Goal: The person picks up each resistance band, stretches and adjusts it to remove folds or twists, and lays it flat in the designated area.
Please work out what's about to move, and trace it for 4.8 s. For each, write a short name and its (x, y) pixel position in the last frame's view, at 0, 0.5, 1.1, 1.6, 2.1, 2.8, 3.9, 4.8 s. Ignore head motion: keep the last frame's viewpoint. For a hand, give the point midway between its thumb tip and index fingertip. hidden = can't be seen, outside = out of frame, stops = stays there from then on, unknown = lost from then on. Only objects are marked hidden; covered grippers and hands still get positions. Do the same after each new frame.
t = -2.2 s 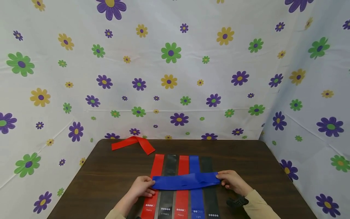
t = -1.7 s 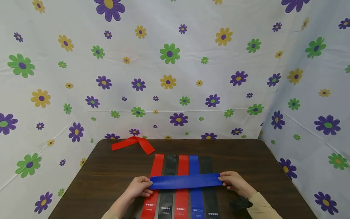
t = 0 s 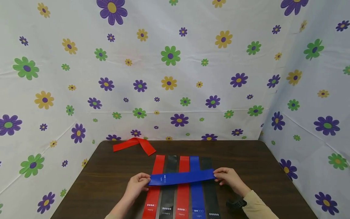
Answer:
blue resistance band: (182, 178) (182, 184) (182, 183) (182, 183) (182, 177) (189, 179) (199, 186) (204, 186)
left hand: (149, 180) (151, 187) (151, 188) (150, 185) (151, 179) (159, 190) (176, 215) outside
right hand: (214, 176) (214, 179) (213, 180) (212, 178) (213, 168) (217, 164) (220, 159) (219, 157)

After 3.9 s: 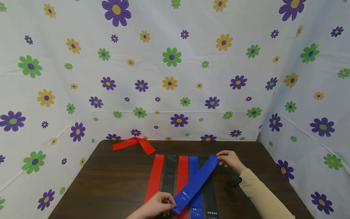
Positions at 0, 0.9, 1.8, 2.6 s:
blue resistance band: (196, 184) (201, 182) (213, 184) (221, 183)
left hand: (173, 210) (183, 215) outside outside
right hand: (218, 158) (217, 156) (220, 155) (223, 152)

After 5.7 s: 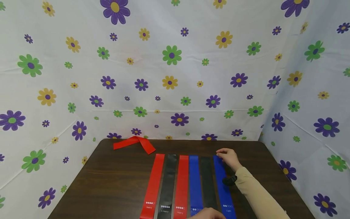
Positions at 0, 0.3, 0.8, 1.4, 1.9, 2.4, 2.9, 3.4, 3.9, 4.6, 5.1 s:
blue resistance band: (223, 186) (221, 178) stops
red resistance band: (136, 140) (136, 140) (136, 140) (136, 140) (136, 140) (136, 140) (136, 140) (132, 141) (129, 153) (132, 161) (140, 172)
left hand: outside (200, 207) (161, 173) (155, 180) (154, 181) (154, 180) (154, 180) (153, 176) (149, 165) (135, 162) (124, 160)
right hand: (217, 154) (209, 153) (181, 155) (158, 159) (147, 163) (148, 161) (147, 161) (145, 157) (144, 155) (149, 171) (160, 190)

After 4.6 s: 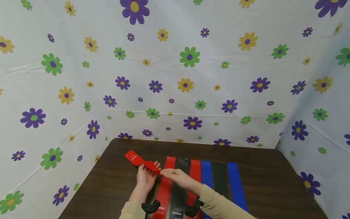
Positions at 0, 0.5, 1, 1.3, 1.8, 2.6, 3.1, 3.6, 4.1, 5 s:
red resistance band: (143, 163) (152, 174) (155, 180) (157, 183) (158, 184) (158, 184) (158, 184) (159, 183) (161, 179) (175, 182)
left hand: (147, 164) (135, 161) (131, 163) (130, 169) (131, 171) (130, 172) (131, 171) (130, 169) (130, 168) (145, 175)
right hand: (161, 175) (172, 196) (185, 203) (186, 207) (184, 205) (184, 198) (185, 198) (185, 194) (189, 188) (208, 184)

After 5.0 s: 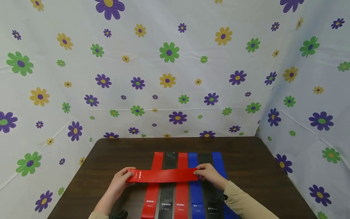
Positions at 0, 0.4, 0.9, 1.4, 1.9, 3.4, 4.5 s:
red resistance band: (163, 176) (168, 180) (175, 178) (180, 177) (184, 176) (210, 176) (231, 180)
left hand: (133, 172) (139, 177) (144, 180) (150, 184) (155, 184) (190, 199) outside
right hand: (194, 174) (199, 175) (204, 170) (209, 166) (212, 161) (228, 151) (233, 147)

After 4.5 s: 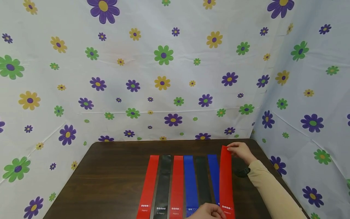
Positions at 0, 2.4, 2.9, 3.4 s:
red resistance band: (226, 181) (232, 184) stops
right hand: (228, 149) (227, 155) (226, 156) (224, 153)

